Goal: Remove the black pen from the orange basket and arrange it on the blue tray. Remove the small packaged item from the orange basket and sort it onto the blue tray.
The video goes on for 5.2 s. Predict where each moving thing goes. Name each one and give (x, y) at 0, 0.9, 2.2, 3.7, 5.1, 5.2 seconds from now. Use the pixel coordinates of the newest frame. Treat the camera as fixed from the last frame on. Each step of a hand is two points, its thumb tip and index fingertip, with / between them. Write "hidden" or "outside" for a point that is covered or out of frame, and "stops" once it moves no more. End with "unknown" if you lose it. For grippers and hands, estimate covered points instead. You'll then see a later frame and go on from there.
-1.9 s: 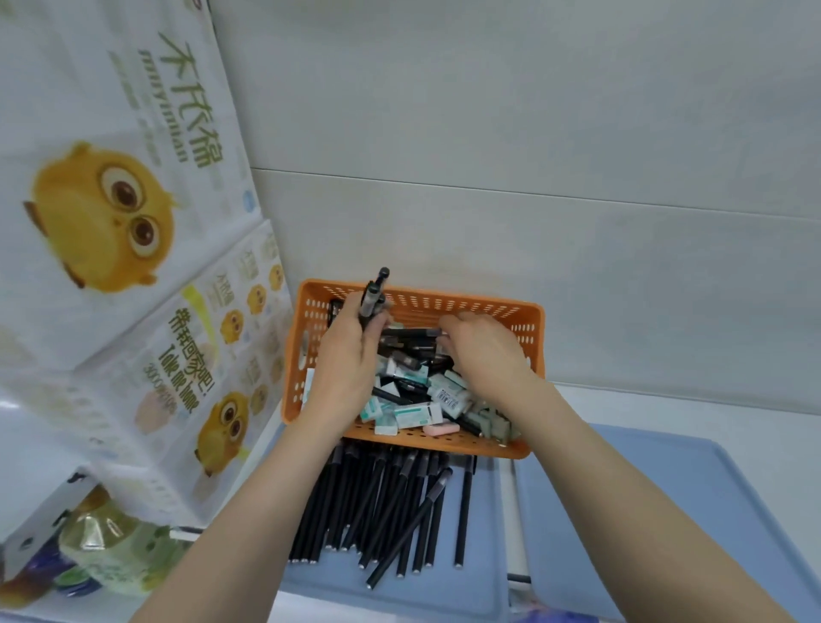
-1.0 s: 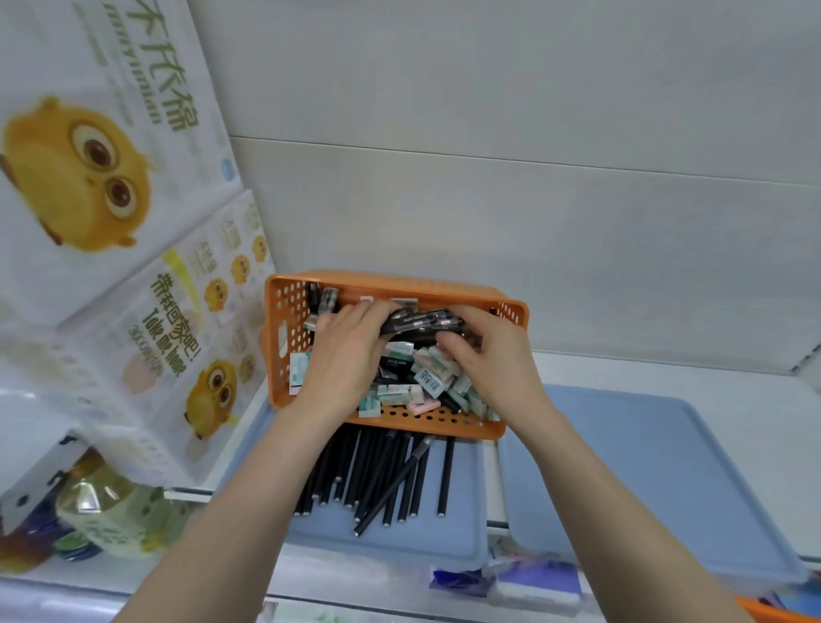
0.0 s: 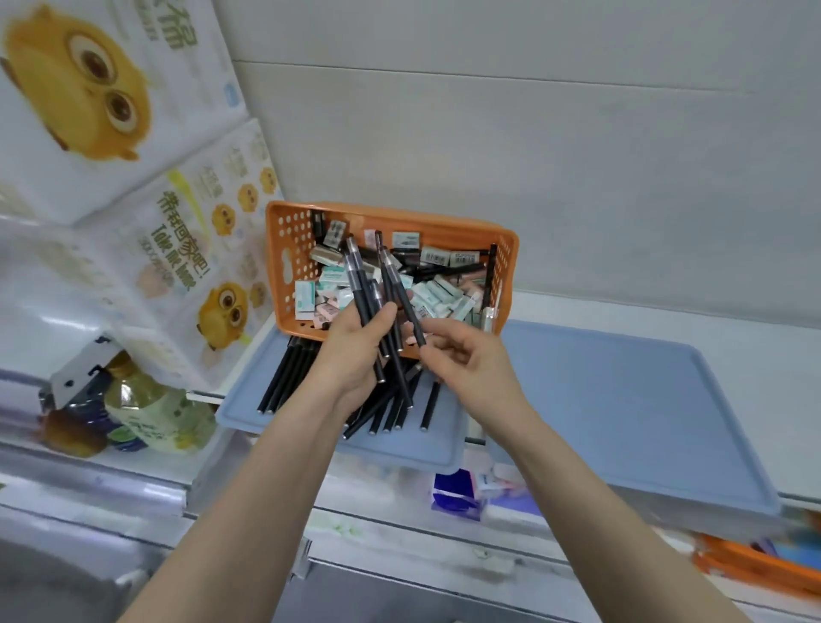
bunch of black pens: (378, 315) (480, 289) (415, 375) hidden hidden hidden
left hand: (393, 305)/(408, 297) (482, 325)/(493, 304) (392, 323)/(383, 323) (374, 311)/(378, 283) (369, 255)/(384, 249) (361, 243)/(402, 257)
right hand: (423, 348)/(414, 322) (458, 284)/(447, 279) (413, 377)/(438, 379) (418, 317)/(435, 278) (386, 264)/(405, 243) (365, 279)/(387, 241)

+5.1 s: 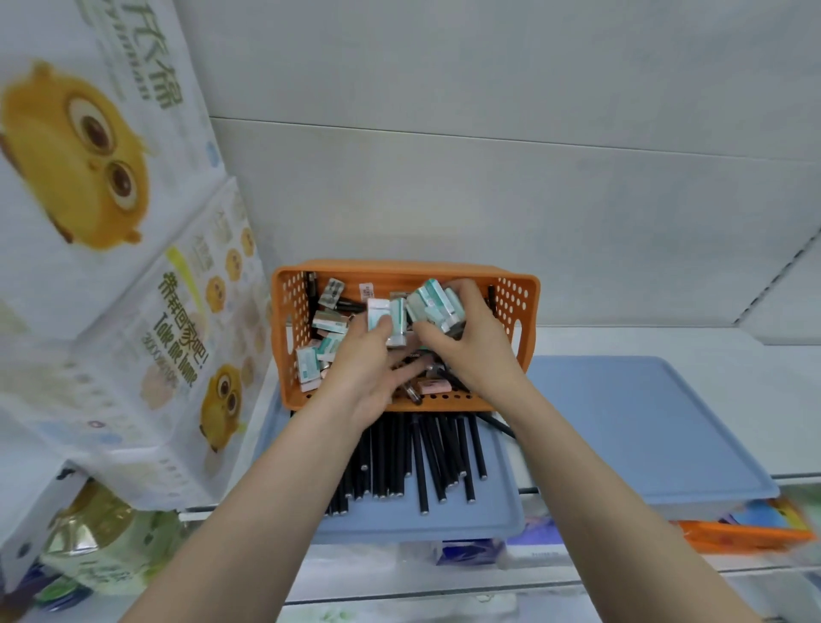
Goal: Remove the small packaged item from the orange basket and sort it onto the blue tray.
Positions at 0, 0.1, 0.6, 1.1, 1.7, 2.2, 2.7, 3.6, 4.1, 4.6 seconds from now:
handful of teal and white erasers: (413, 312) (410, 322) (411, 357) (579, 402) (599, 382) (582, 381) (601, 389) (603, 387) (616, 392) (596, 396)
small wrapped eraser: hidden hidden (455, 330) (640, 382) (612, 387) (604, 372) (604, 372) (627, 354) (642, 373) hidden
blue tray: (629, 426) (629, 426) (629, 426) (629, 426) (629, 426) (612, 427) (646, 406) (646, 406) (673, 428) (692, 424)
left hand: (390, 315)/(399, 306) (382, 304)/(422, 313) (422, 338)/(423, 338) (602, 385)/(592, 376) (608, 376)/(604, 359) (591, 373)/(586, 358) (612, 382)/(604, 367) (614, 376)/(605, 363) (627, 381)/(616, 365) (612, 390)/(603, 372)
right hand: (418, 324)/(433, 300) (399, 342)/(412, 300) (466, 339)/(455, 297) (646, 393)/(647, 376) (631, 391)/(614, 376) (623, 362)/(604, 359) (674, 372)/(651, 351) (616, 362)/(619, 347) (633, 383)/(622, 362) (628, 359)/(625, 356)

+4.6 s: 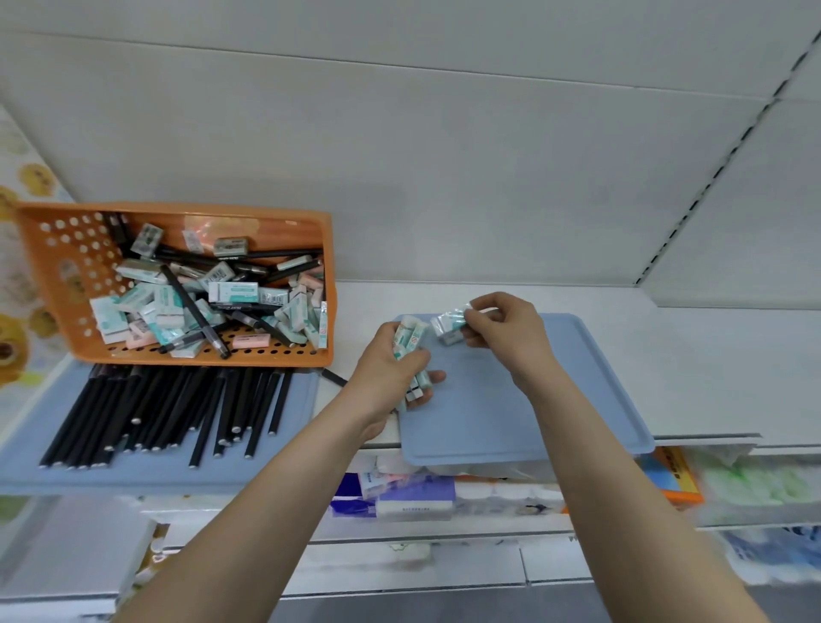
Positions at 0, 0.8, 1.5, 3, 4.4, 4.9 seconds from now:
handful of teal and white erasers: (412, 353) (393, 362) (408, 359) (386, 384) (423, 361) (405, 367)
teal and white eraser: (450, 322) (426, 332) stops
small wrapped eraser: hidden hidden hidden hidden (518, 346) (499, 356)
left hand: (428, 347)/(424, 328) (412, 349)/(405, 332) (430, 347)/(422, 330) (401, 370)/(394, 335) (439, 341)/(440, 328) (428, 355)/(422, 329)
right hand: (468, 316)/(467, 313) (434, 340)/(431, 317) (480, 319)/(472, 306) (450, 330)/(452, 326) (503, 354)/(512, 345) (515, 361)/(496, 345)

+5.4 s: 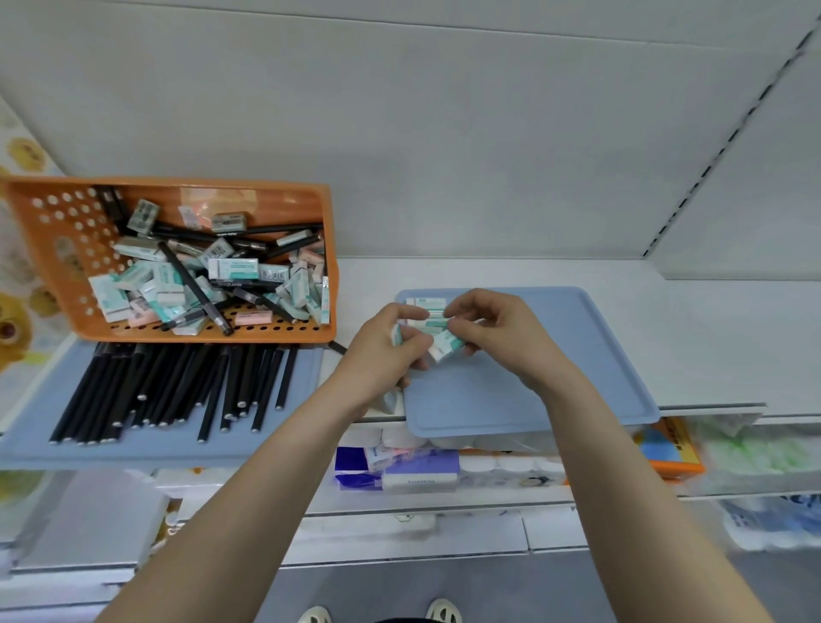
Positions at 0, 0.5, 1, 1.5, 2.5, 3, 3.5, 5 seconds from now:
black pen: (340, 349) (340, 349) (340, 349) (340, 349) (340, 349) (340, 349) (340, 349) (322, 362)
handful of teal and white erasers: (404, 344) (384, 313) hidden hidden hidden hidden hidden hidden
teal and white eraser: hidden hidden (394, 316) (485, 304) (497, 339) (495, 361) (437, 367) hidden
left hand: (429, 334)/(431, 317) (394, 296)/(406, 298) (383, 279)/(419, 284) (413, 348)/(419, 314) (435, 357)/(435, 315) (425, 354)/(424, 317) (433, 366)/(432, 333) (241, 337)/(261, 326)
right hand: (452, 327)/(445, 321) (422, 357)/(424, 345) (391, 338)/(393, 313) (496, 305)/(491, 284) (493, 349)/(490, 333) (500, 375)/(484, 357) (490, 321)/(493, 316) (341, 357)/(339, 366)

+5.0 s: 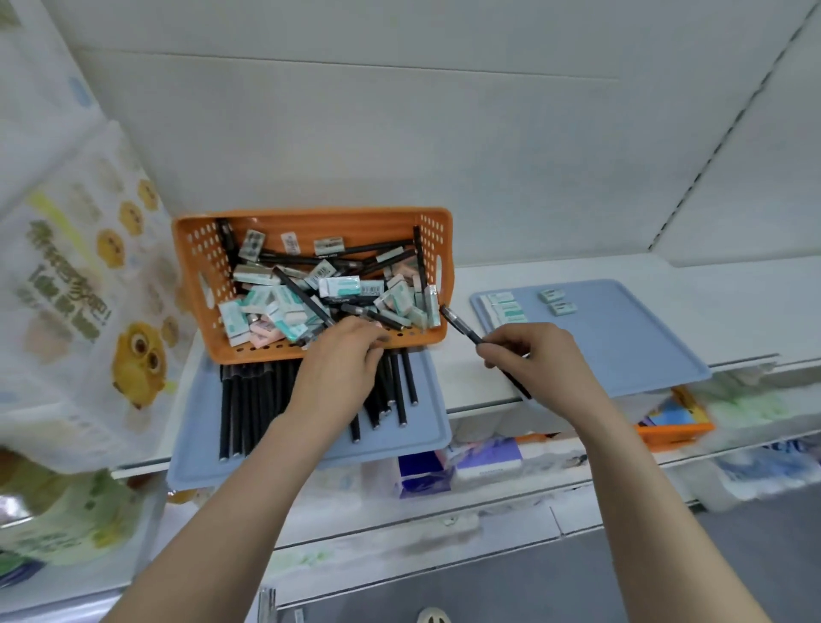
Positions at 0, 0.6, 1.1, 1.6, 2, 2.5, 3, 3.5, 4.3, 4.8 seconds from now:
black pen: (485, 349) (433, 393) hidden hidden hidden hidden hidden hidden hidden hidden
small bunch of black pens: hidden hidden (367, 310) (351, 279) (365, 260) (363, 259) (353, 240) (362, 288) (444, 386) (415, 382)
left hand: (376, 344)/(388, 333) (326, 353)/(343, 334) (311, 337)/(332, 312) (319, 321)/(327, 305) (306, 296)/(331, 283) (306, 311)/(332, 270) (282, 318)/(295, 277) (290, 318)/(292, 293) (354, 357)/(368, 334) (368, 379)/(391, 357)
right hand: (480, 348)/(481, 356) (418, 384)/(432, 393) (391, 301)/(385, 296) (384, 261)/(383, 263) (395, 236)/(390, 235) (361, 265)/(349, 252) (349, 252)/(351, 248) (373, 300)/(389, 308) (429, 383)/(430, 395) (403, 367)/(422, 367)

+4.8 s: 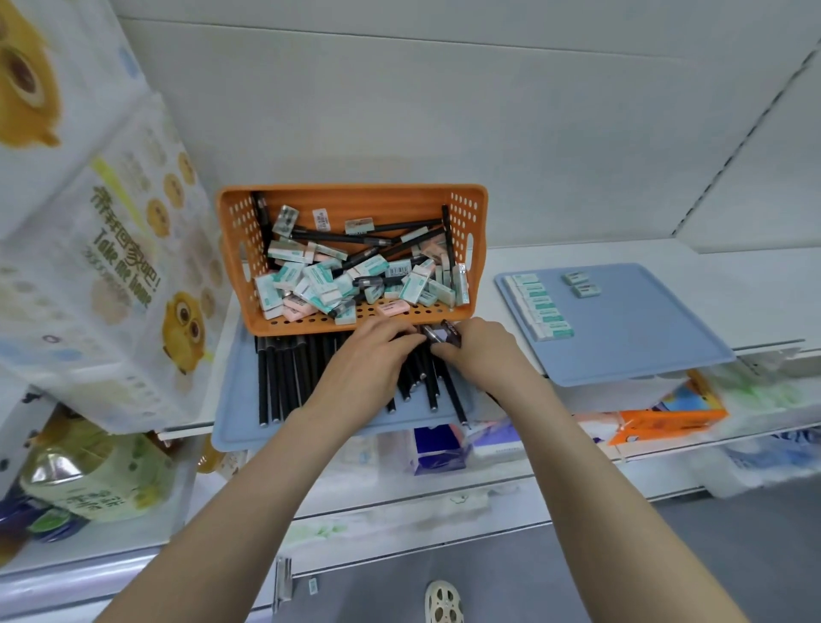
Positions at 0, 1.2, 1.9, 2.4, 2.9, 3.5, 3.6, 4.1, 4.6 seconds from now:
small bunch of black pens: (444, 357) (424, 375) (422, 378) (422, 378) (422, 378) (422, 378) (422, 378) hidden hidden
handful of teal and white erasers: hidden hidden hidden (323, 273) (326, 249) (470, 309) (479, 308) (490, 312) (489, 321)
teal and white eraser: hidden hidden hidden (395, 295) (410, 247) (557, 350) (556, 353) (564, 345) (574, 345)
teal and white eraser: hidden hidden hidden hidden hidden (485, 300) (493, 297) (502, 299) (576, 298)
left hand: (398, 353)/(420, 332) (441, 381)/(422, 333) (350, 294)/(327, 262) (346, 298)/(337, 273) (338, 242)/(328, 238) (477, 297)/(475, 292) (486, 291)/(483, 287) (492, 296)/(487, 295) (502, 294)/(506, 291)
right hand: (432, 342)/(450, 343) (441, 338)/(433, 339) (430, 292)/(413, 261) (396, 297)/(393, 286) (413, 259)/(413, 232) (562, 342)/(567, 335) (561, 344)/(567, 339) (563, 321)/(581, 328) (584, 295)/(583, 274)

